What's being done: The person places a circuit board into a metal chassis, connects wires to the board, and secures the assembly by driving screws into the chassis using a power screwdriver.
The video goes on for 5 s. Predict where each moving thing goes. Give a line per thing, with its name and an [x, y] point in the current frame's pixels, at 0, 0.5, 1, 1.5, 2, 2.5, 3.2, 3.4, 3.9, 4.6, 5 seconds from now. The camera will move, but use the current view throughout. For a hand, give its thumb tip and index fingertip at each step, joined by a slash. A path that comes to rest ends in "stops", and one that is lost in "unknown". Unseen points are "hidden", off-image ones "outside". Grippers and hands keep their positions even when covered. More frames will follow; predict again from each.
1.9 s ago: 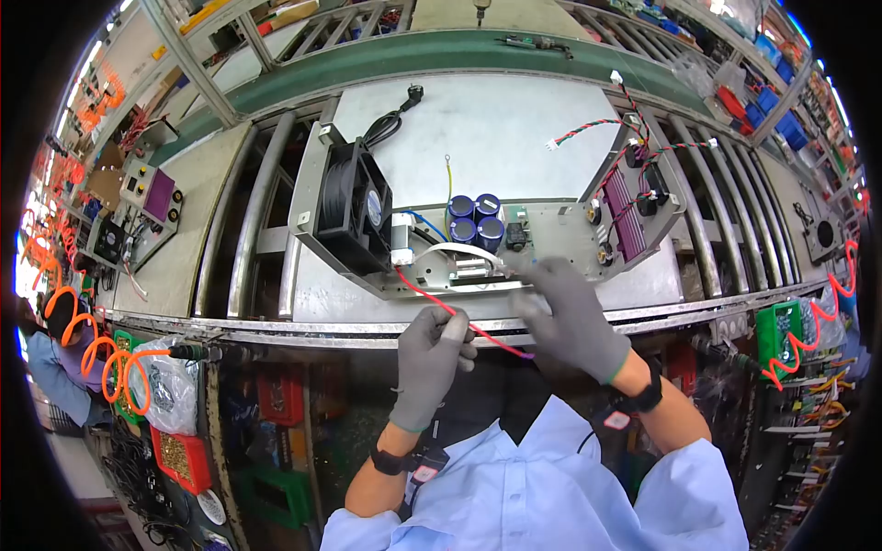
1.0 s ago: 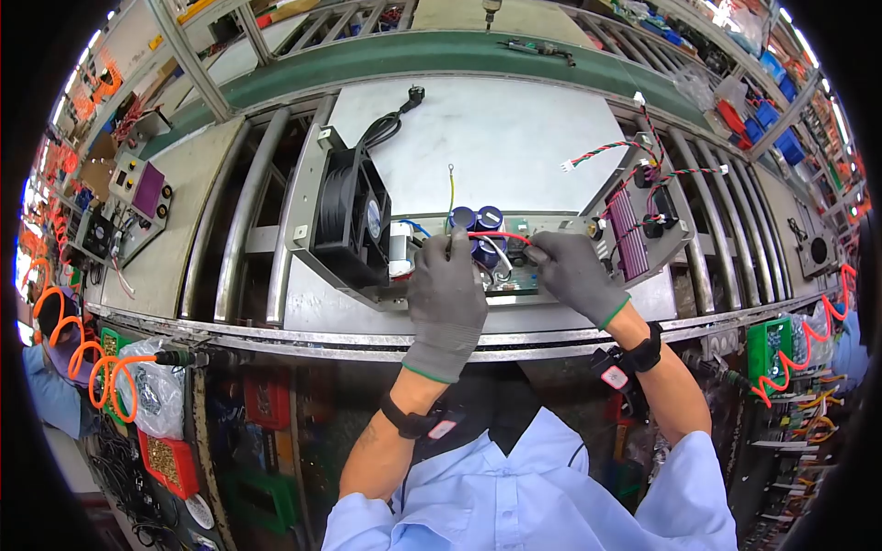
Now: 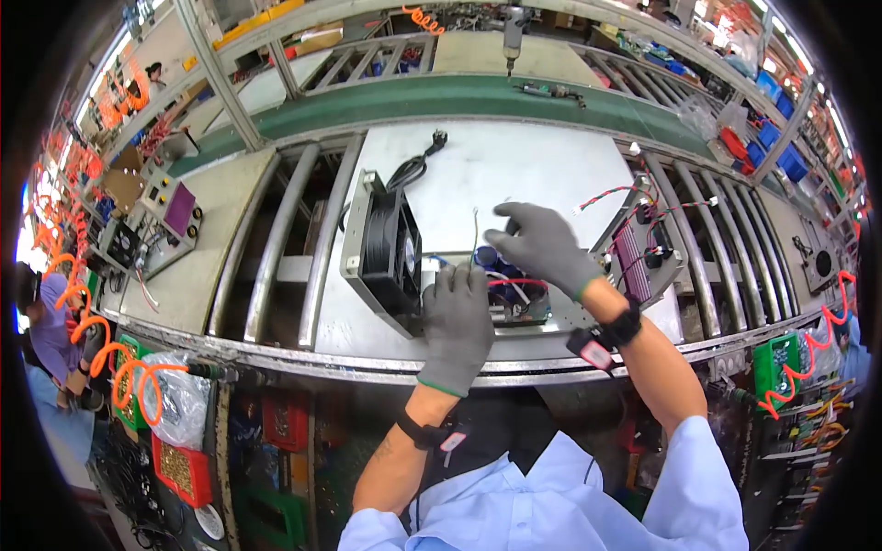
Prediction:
black-sleeved wire harness with white connectors: hidden hidden hidden hidden hidden [689, 457] [774, 392] [750, 302] [597, 182] [602, 209] [602, 213]
left hand: [479, 302]/[478, 270] [472, 305]/[474, 276] [466, 304]/[468, 269] [455, 305]/[460, 264] [451, 304]/[458, 259] [456, 305]/[465, 262] [530, 345]/[547, 298] [503, 354]/[511, 321] [493, 352]/[499, 330] stops
right hand: [495, 236]/[502, 215] [472, 240]/[473, 234] [612, 411]/[617, 396] [686, 449]/[686, 452] [697, 448]/[692, 449] [706, 446]/[700, 442] [770, 384]/[771, 381] [754, 311]/[763, 291] [528, 234]/[528, 233] [523, 260]/[533, 262] [533, 270]/[535, 264]

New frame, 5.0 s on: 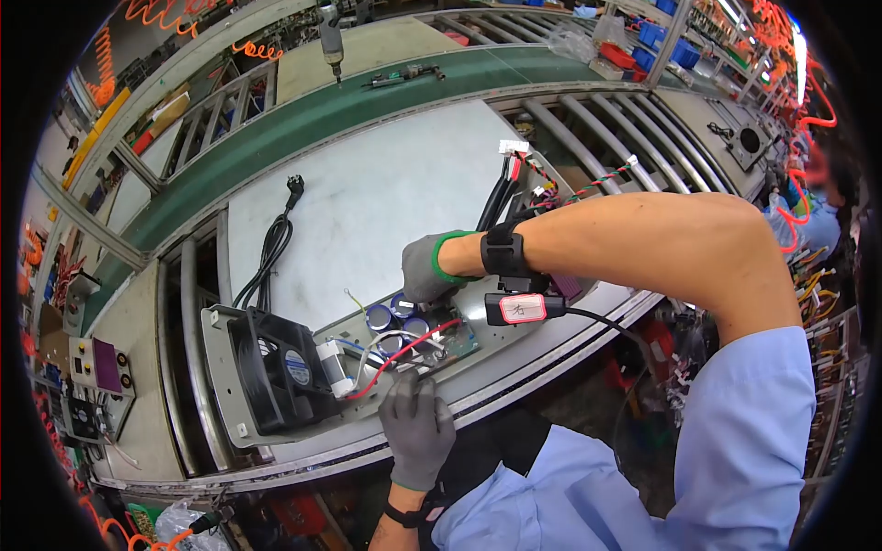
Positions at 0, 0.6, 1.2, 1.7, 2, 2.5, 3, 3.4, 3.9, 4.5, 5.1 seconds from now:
black-sleeved wire harness with white connectors: [495, 207] [498, 208] [498, 214] [496, 211] [491, 215] [485, 206] [457, 255] stops
green circuit board assembly with heat sinks: [799, 315] [799, 315] [799, 315] [799, 315] [799, 315] [799, 315] [799, 315] [799, 315] [802, 316] [812, 400] [719, 464]
left hand: [436, 403]/[431, 383] [435, 402]/[430, 383] [434, 403]/[427, 384] [440, 401]/[429, 381] [441, 401]/[428, 381] [440, 404]/[431, 385] [478, 342]/[481, 319] [449, 294]/[419, 272] [474, 349]/[464, 321] [705, 418]/[697, 389] [684, 480]/[656, 421]
right hand: [440, 305]/[441, 294] [424, 297]/[436, 291] [427, 298]/[437, 290] [430, 298]/[447, 298] [420, 301]/[436, 302] [407, 286]/[416, 266] [588, 439]/[592, 431] [757, 372]/[756, 369] [814, 306]/[807, 309] [821, 423]/[811, 431] [773, 499]/[749, 505]

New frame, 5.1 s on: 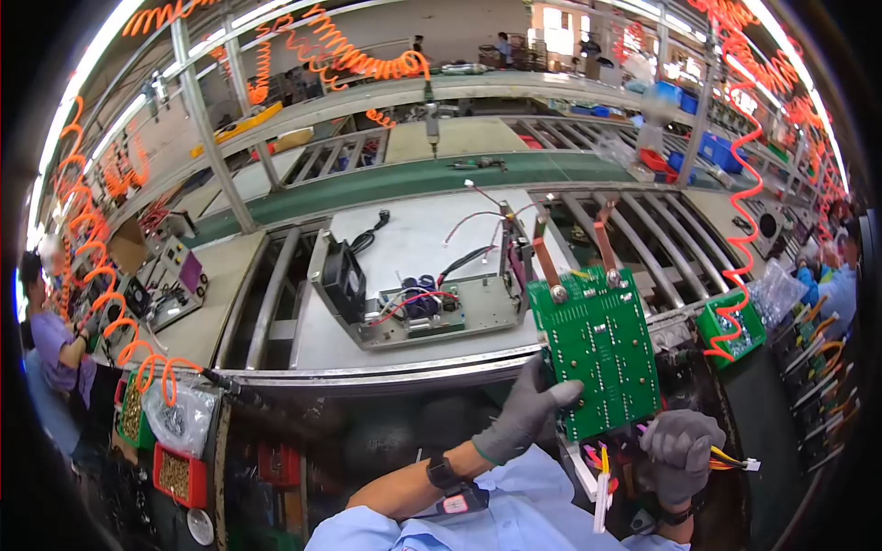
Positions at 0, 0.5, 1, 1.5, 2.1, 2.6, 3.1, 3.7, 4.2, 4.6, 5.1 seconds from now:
green circuit board assembly with heat sinks: [599, 358] [567, 252] [510, 272] [487, 252] [458, 277] [396, 289] [299, 266] [380, 235] [429, 227] [441, 242] [446, 262]
left hand: [576, 384]/[564, 350] [529, 326]/[510, 237] [390, 400]/[330, 296] [371, 342]/[434, 340] [353, 305]/[408, 297] [310, 312]/[346, 287] [277, 333]/[288, 300] [300, 281]/[342, 256] [373, 244]/[396, 238] [406, 255]/[409, 257] [421, 273]/[415, 279]
right hand: [702, 442]/[681, 467] [636, 387]/[622, 327] [609, 323]/[597, 311] [579, 312]/[566, 306] [514, 350]/[510, 331] [482, 307]/[469, 263] [519, 231]/[533, 185] [498, 193]/[506, 211] [546, 188]/[535, 203] [550, 190]/[539, 200] [553, 190]/[543, 199]

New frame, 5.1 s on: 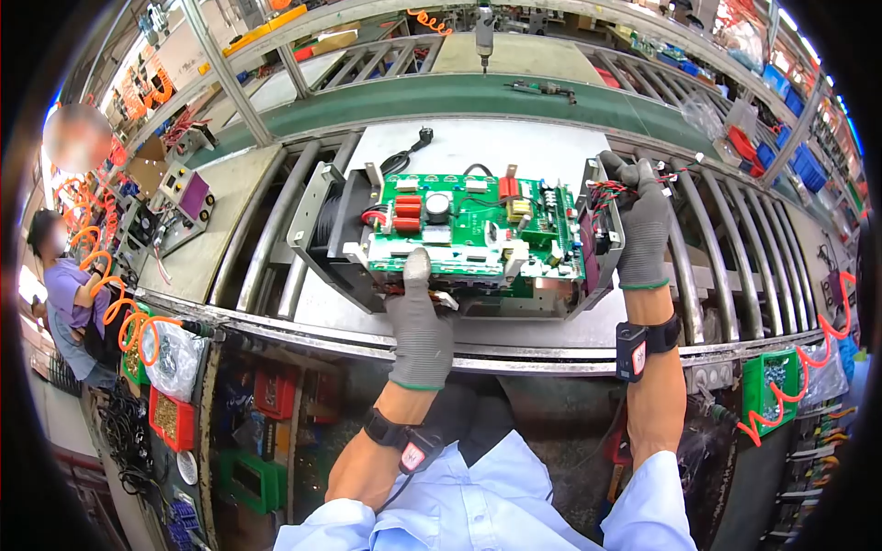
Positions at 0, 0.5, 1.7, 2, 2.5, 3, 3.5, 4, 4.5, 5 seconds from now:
green circuit board assembly with heat sinks: [466, 231] [487, 227] [485, 222] [492, 235] [485, 233] [457, 231] stops
left hand: [418, 254]/[417, 248] [451, 236]/[450, 259] [415, 300]/[406, 312] [405, 324]/[400, 312] [386, 297]/[371, 270] [397, 330]/[387, 304] [384, 324]/[384, 303] [355, 331]/[349, 330] [243, 350]/[258, 345] [221, 331]/[223, 328]
right hand: [644, 160]/[626, 169] [648, 162]/[630, 175] [461, 257]/[457, 213] [473, 285]/[460, 250] [467, 282]/[464, 245] [502, 395]/[509, 367] [783, 407]/[782, 409] [786, 387]/[787, 379] [769, 373]/[772, 366] [771, 370]/[773, 365]

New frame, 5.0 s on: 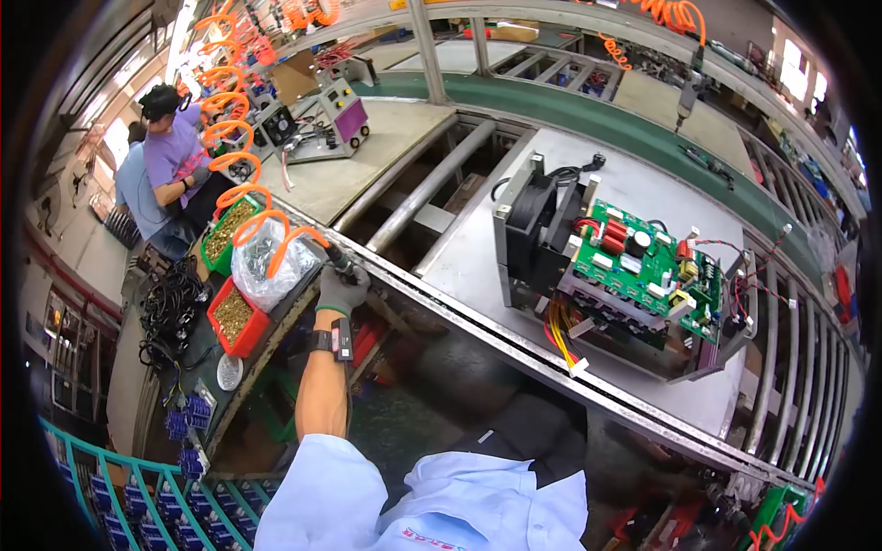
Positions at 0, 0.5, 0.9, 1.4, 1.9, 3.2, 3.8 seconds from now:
right-angle pneumatic screwdriver with orange hose: [345, 267] [376, 346] [650, 455] [641, 430] [644, 431] [604, 421] [599, 404]
left hand: [340, 261]/[344, 259] [364, 337]/[362, 333] [536, 433]/[563, 411] [587, 434]/[582, 418] [591, 441]/[593, 428] [596, 445]/[590, 416] [621, 422]/[603, 385]

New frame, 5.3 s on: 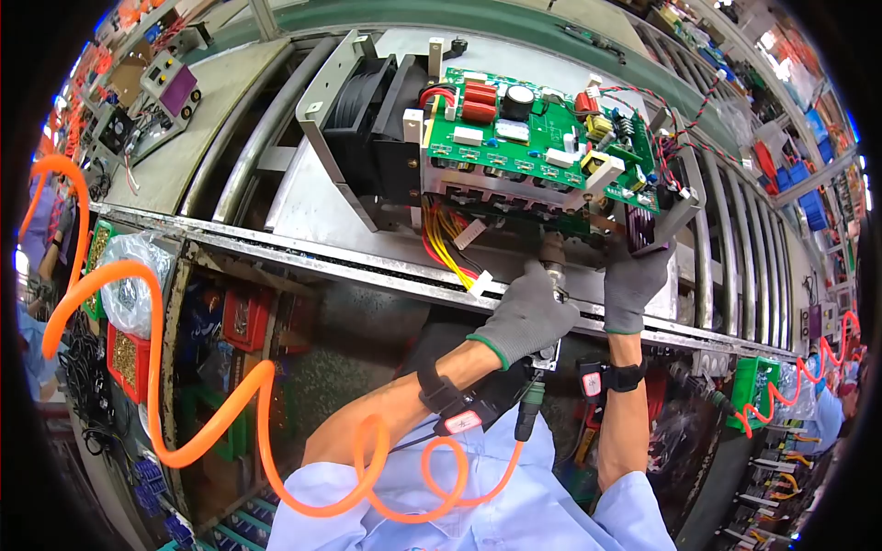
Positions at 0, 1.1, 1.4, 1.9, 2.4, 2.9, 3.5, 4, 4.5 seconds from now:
right-angle pneumatic screwdriver with orange hose: [546, 324] [519, 357] [527, 345] [559, 320] [581, 307] [574, 308] [563, 305] stops
left hand: [563, 310]/[530, 282] [559, 362]/[538, 325] [562, 355]/[535, 315] [592, 287]/[557, 276] [606, 255]/[583, 273] [603, 266]/[576, 280] [581, 267]/[565, 272] [595, 267]/[569, 279] [597, 268]/[569, 278]
right hand: [616, 232]/[655, 225] [615, 292]/[606, 291] [616, 280]/[603, 283] [619, 271]/[644, 252] [609, 269]/[627, 249] stops

